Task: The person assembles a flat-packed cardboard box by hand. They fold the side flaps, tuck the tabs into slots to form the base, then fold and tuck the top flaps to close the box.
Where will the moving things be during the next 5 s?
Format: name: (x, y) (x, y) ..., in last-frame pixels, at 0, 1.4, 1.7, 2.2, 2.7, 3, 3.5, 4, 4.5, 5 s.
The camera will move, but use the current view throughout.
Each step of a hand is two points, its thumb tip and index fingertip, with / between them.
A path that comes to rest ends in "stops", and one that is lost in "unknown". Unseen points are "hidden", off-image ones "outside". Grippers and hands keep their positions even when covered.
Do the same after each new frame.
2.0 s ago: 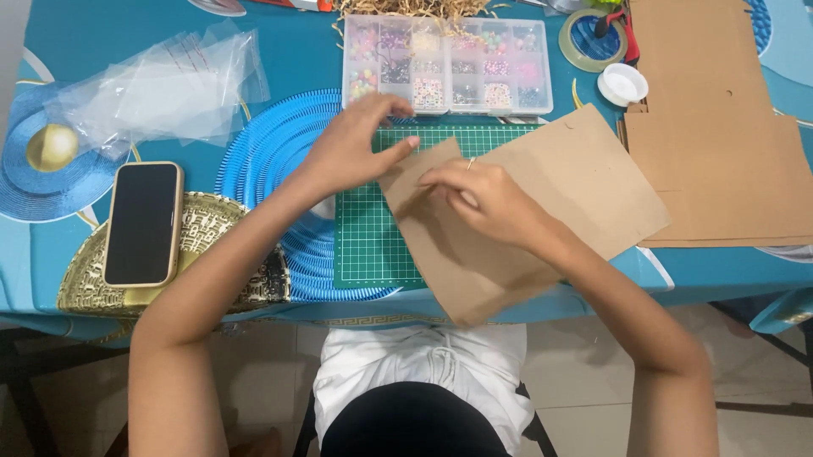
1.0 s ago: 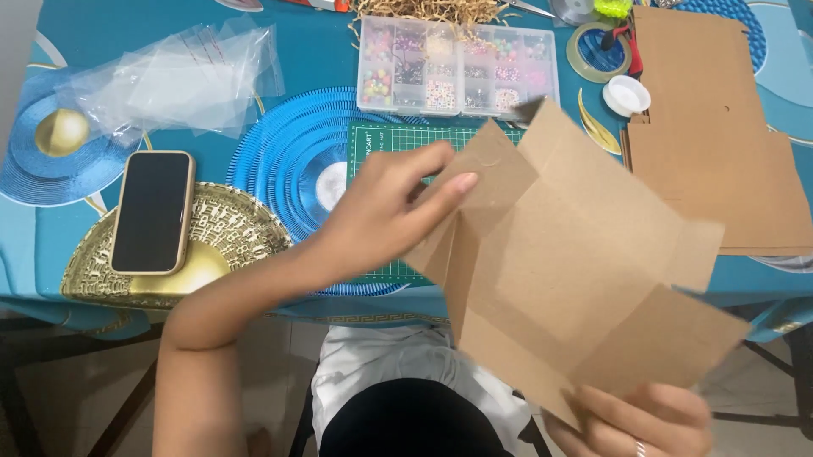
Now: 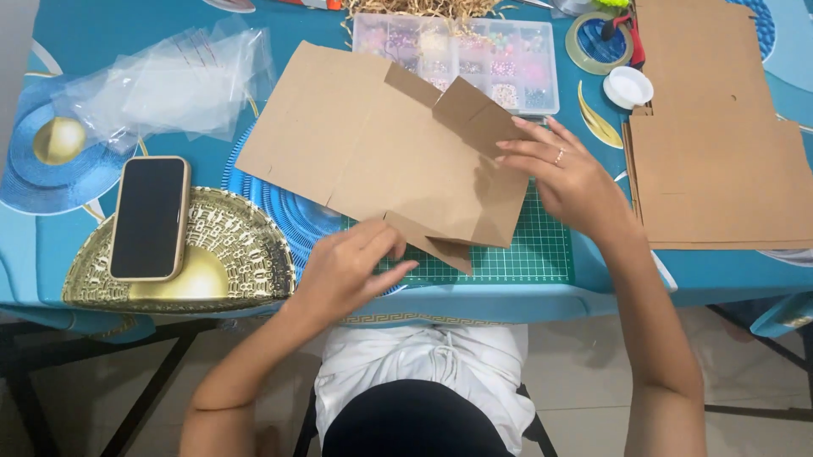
brown cardboard box with lid: (387, 152) (347, 179) (348, 180) (359, 186) (359, 184) (355, 182) (353, 185) (353, 186) (355, 190) (350, 195)
left hand: (410, 263)/(405, 254) (449, 222)/(448, 219) (452, 215)/(465, 212) (459, 233)/(481, 224) (457, 229)/(482, 214) (453, 226)/(483, 215) (461, 245)/(473, 230) (460, 232)/(458, 234) (400, 198)/(407, 185) (302, 254)/(292, 230)
right hand: (528, 166)/(500, 167) (461, 238)/(458, 244) (465, 234)/(462, 242) (473, 227)/(474, 243) (475, 222)/(472, 232) (481, 228)/(483, 240) (482, 223)/(489, 230) (479, 225)/(481, 230) (479, 223)/(484, 226) (448, 247)/(442, 238)

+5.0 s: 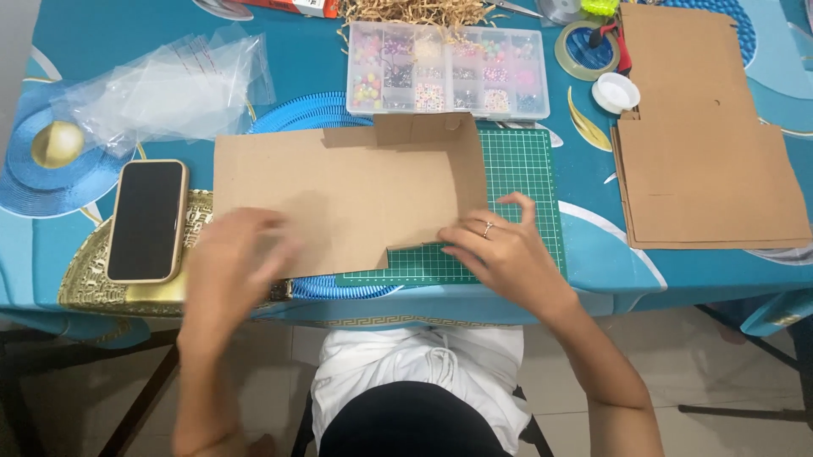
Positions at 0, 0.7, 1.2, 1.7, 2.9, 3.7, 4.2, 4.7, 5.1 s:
brown cardboard box with lid: (349, 194) (356, 199) (344, 175) (378, 158) (449, 147) (444, 148) (426, 132) (425, 132) (432, 131)
left hand: (301, 253)/(292, 229) (229, 230)/(193, 189) (200, 169)/(197, 146) (264, 75)/(290, 58) (385, 137)/(324, 59) (374, 178)/(371, 154) (357, 180)/(357, 150) (350, 216)/(361, 198) (367, 176)/(387, 164)
right hand: (446, 245)/(440, 236) (448, 255)/(440, 249) (461, 191)/(459, 157) (479, 199)/(472, 157) (511, 145)/(532, 179) (522, 159)/(498, 177) (403, 286)/(399, 249) (506, 223)/(480, 232) (452, 231)/(453, 205)

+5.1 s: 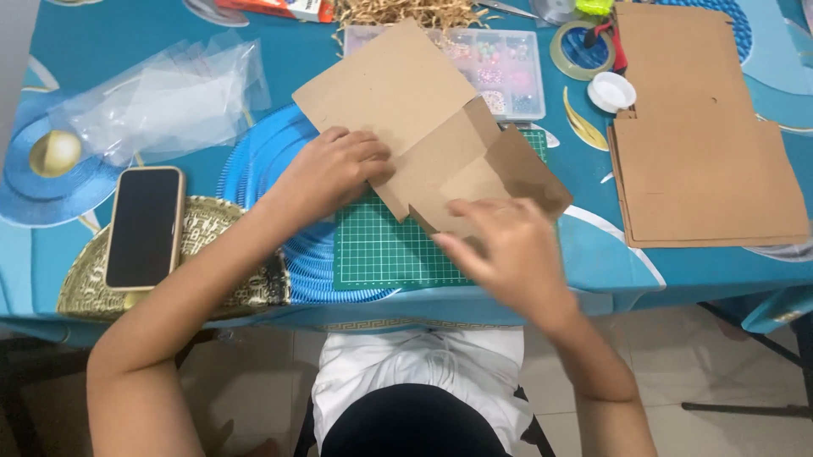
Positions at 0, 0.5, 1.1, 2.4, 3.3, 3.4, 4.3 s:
brown cardboard box with lid: (429, 137) (377, 176) (366, 182) (359, 175) (367, 182) (366, 182) (373, 181)
left hand: (365, 181)/(384, 170) (393, 231)/(392, 226) (377, 258)/(395, 227) (402, 224)/(414, 192) (412, 229)/(414, 228) (413, 229)/(415, 226) (416, 241)/(418, 236)
right hand: (450, 237)/(450, 211) (444, 227)/(427, 224) (427, 215)/(420, 212) (416, 236)/(414, 235) (423, 238)/(426, 249) stops

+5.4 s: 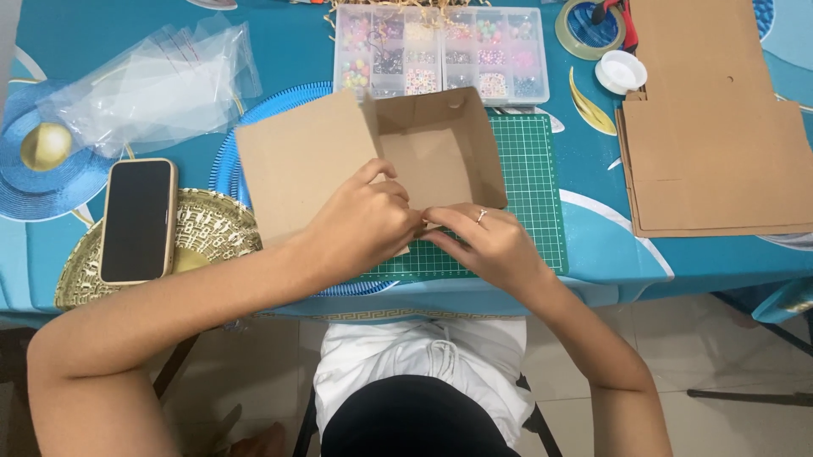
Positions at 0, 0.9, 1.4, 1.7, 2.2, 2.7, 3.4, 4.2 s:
brown cardboard box with lid: (371, 168) (375, 172) (403, 181) (408, 175) (404, 180) (468, 183) (465, 144) (465, 145)
left hand: (415, 224)/(406, 227) (419, 253)/(407, 218) (359, 237)/(379, 240) (332, 166)/(350, 172) (336, 126)/(363, 136) (399, 66)/(430, 86) (430, 208)/(441, 205) (410, 220)/(422, 222)
right hand: (427, 232)/(425, 217) (432, 223)/(423, 219) (486, 162)/(485, 137) (487, 188)/(466, 164) (458, 262)/(427, 257) (469, 246)/(446, 251) (456, 215)/(455, 200) (485, 200)/(485, 202)

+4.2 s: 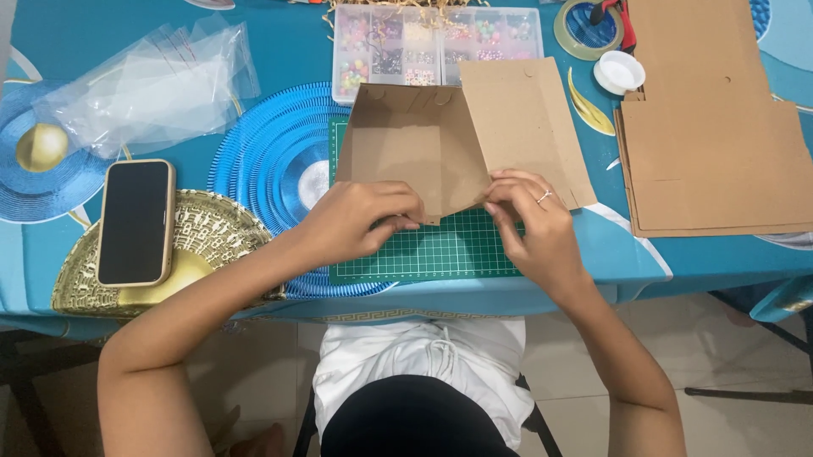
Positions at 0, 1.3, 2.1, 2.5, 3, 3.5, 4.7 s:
brown cardboard box with lid: (464, 146) (450, 139) (446, 140) (447, 143) (437, 141) (418, 148) (411, 158)
left hand: (409, 221)/(421, 223) (433, 215)/(442, 197) (443, 212)/(460, 202) (455, 202)/(462, 199) (434, 200)/(442, 199) (425, 211)/(435, 206) (419, 227)/(428, 228)
right hand: (484, 201)/(484, 203) (440, 211)/(437, 207) (442, 211)/(444, 221) (439, 212)/(438, 224) (440, 221)/(433, 228) (440, 217)/(438, 231) (429, 221)/(438, 226)

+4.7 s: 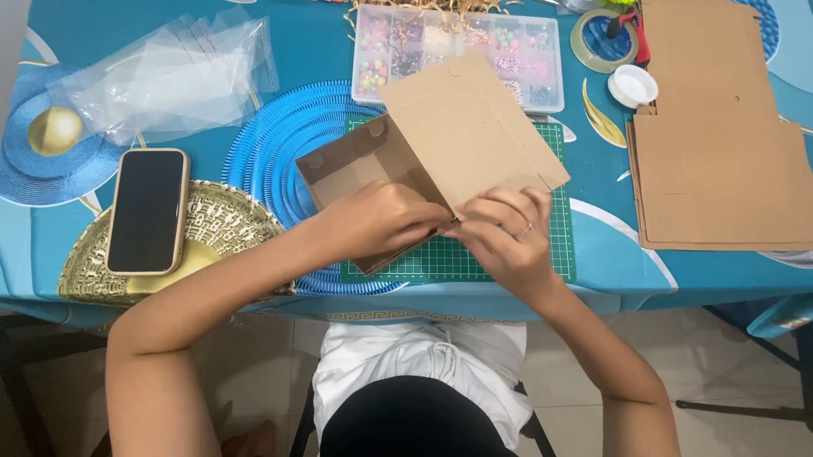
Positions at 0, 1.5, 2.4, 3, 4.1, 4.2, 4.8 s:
brown cardboard box with lid: (432, 159) (456, 175) (454, 184) (453, 151) (458, 166) (455, 170) (450, 182)
left hand: (436, 227)/(444, 228) (346, 245)/(314, 155) (374, 173)/(372, 147) (386, 166)/(380, 110) (380, 134)/(345, 74) (381, 130)/(327, 61) (415, 142)/(374, 83)
right hand: (446, 222)/(455, 227) (557, 225)/(598, 186) (534, 181)/(546, 149) (527, 175)/(541, 132) (559, 127)/(599, 79) (557, 129)/(598, 84) (558, 156)/(577, 180)

